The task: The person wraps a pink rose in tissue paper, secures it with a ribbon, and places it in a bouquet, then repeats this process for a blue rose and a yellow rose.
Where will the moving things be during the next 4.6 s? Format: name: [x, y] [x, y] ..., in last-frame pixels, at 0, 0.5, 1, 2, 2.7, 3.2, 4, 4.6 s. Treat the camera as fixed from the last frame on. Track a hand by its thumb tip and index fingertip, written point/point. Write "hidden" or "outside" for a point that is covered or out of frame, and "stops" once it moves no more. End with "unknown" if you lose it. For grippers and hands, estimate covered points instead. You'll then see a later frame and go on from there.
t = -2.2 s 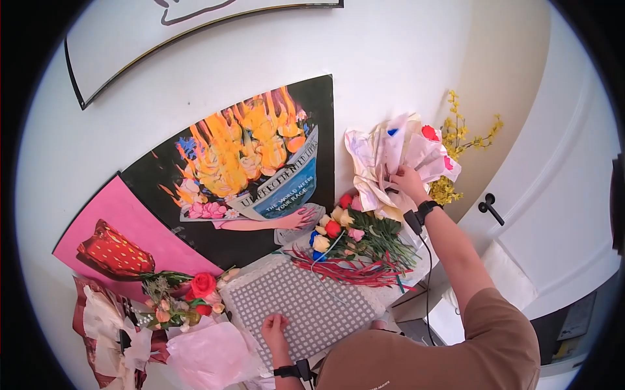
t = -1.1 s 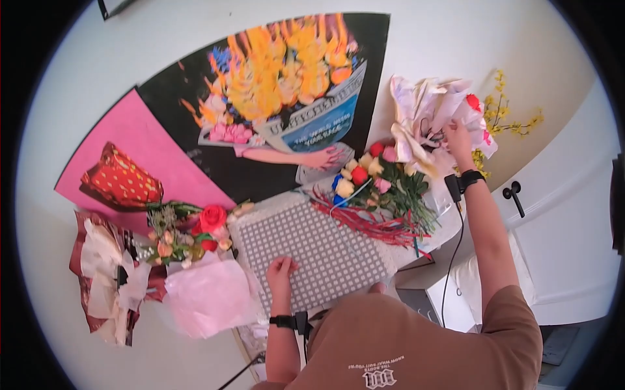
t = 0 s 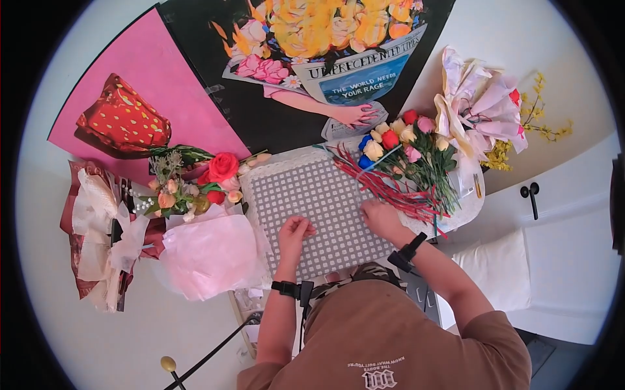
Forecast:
yellow rose: hidden hidden hidden [431, 147] [353, 201] [380, 175] [378, 177] [348, 156]
pale pink tissue paper sheet: [211, 255] [211, 255] [211, 255] [210, 248] [215, 251] [258, 217] [315, 221] [313, 214]
left hand: [304, 220]/[306, 220] [370, 197]/[365, 194] [359, 195]/[352, 181] [248, 260]/[237, 252] [242, 261]/[239, 256] [271, 230]/[268, 225] [277, 219]/[262, 202] [271, 231]/[258, 219]
right hand: [364, 216]/[364, 211] [412, 222]/[410, 219] [448, 181]/[449, 179] [422, 209]/[424, 204] [388, 234]/[390, 230] [412, 210]/[413, 206] [394, 221]/[395, 215] [366, 204]/[363, 206]

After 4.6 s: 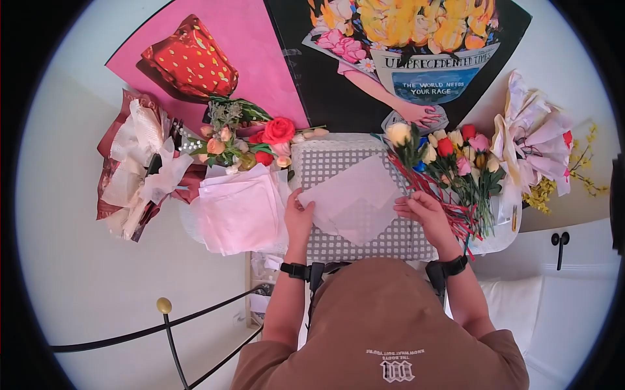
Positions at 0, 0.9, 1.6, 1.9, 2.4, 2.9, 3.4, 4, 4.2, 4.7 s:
yellow rose: [404, 149] [337, 187] [346, 183] [334, 198] [330, 196] [326, 204] stops
pale pink tissue paper sheet: [354, 200] [360, 192] [361, 189] [360, 190] [359, 184] stops
left hand: [310, 204]/[300, 190] [336, 221]/[339, 223] [339, 218]/[342, 217] [347, 225]/[350, 224] [347, 221]/[350, 222] [350, 218]/[350, 218] stops
right hand: [410, 200]/[407, 201] [369, 223]/[368, 218] [375, 226]/[376, 226] [371, 232]/[373, 231] [366, 232]/[368, 228] stops

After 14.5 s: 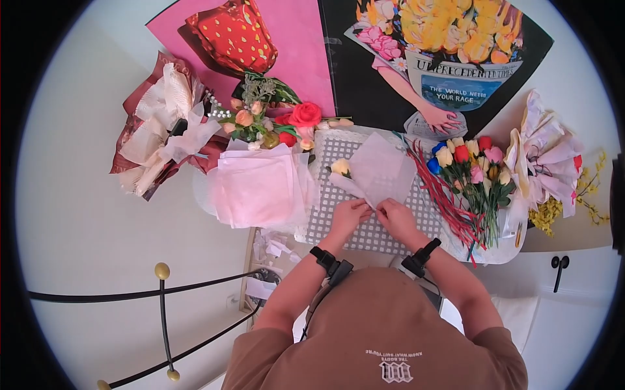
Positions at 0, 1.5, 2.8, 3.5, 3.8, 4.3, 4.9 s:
yellow rose: [345, 174] [341, 166] [362, 133] [387, 78] [374, 85] [387, 79] [419, 78]
pale pink tissue paper sheet: [377, 171] [368, 168] [389, 151] [428, 110] [417, 102] [408, 102] [439, 113]
left hand: [367, 204]/[369, 203] [364, 204]/[365, 203] [353, 182]/[348, 182] [404, 148]/[395, 150] [404, 152]/[396, 153] [407, 149]/[401, 149] [410, 160]/[411, 152]
right hand: [379, 213]/[382, 211] [369, 213]/[372, 210] [412, 138]/[408, 135] [400, 184]/[409, 151] [405, 175]/[406, 165] [408, 170]/[412, 164] [413, 178]/[407, 175]

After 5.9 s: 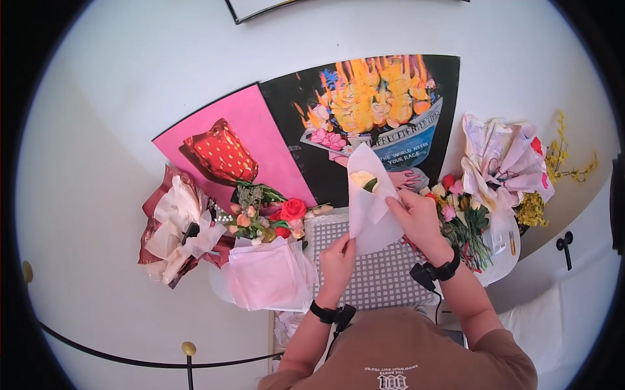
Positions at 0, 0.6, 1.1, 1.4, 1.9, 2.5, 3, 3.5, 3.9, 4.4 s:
yellow rose: [363, 187] [333, 171] [327, 170] [333, 160] [353, 169] [343, 177] [332, 175] [334, 180] [338, 178] [340, 176]
pale pink tissue paper sheet: [373, 203] [353, 186] [336, 181] [352, 178] [367, 192] [356, 197] [347, 193] [350, 194] [356, 191] [352, 190]
left hand: [351, 239]/[351, 231] [352, 227]/[353, 219] [361, 220]/[363, 213] [361, 219]/[366, 213] [360, 234]/[358, 232] [353, 235]/[351, 237] [357, 231]/[353, 233] [363, 229]/[361, 231] [362, 234]/[367, 227] [364, 230]/[364, 226]
right hand: [390, 204]/[393, 203] [355, 240]/[361, 223] [367, 228]/[370, 227] [369, 231]/[369, 227] [398, 202]/[390, 193] [374, 206]/[373, 204] [370, 242]/[371, 231] [367, 244]/[366, 241] [369, 241]/[364, 243] [368, 240]/[369, 236]

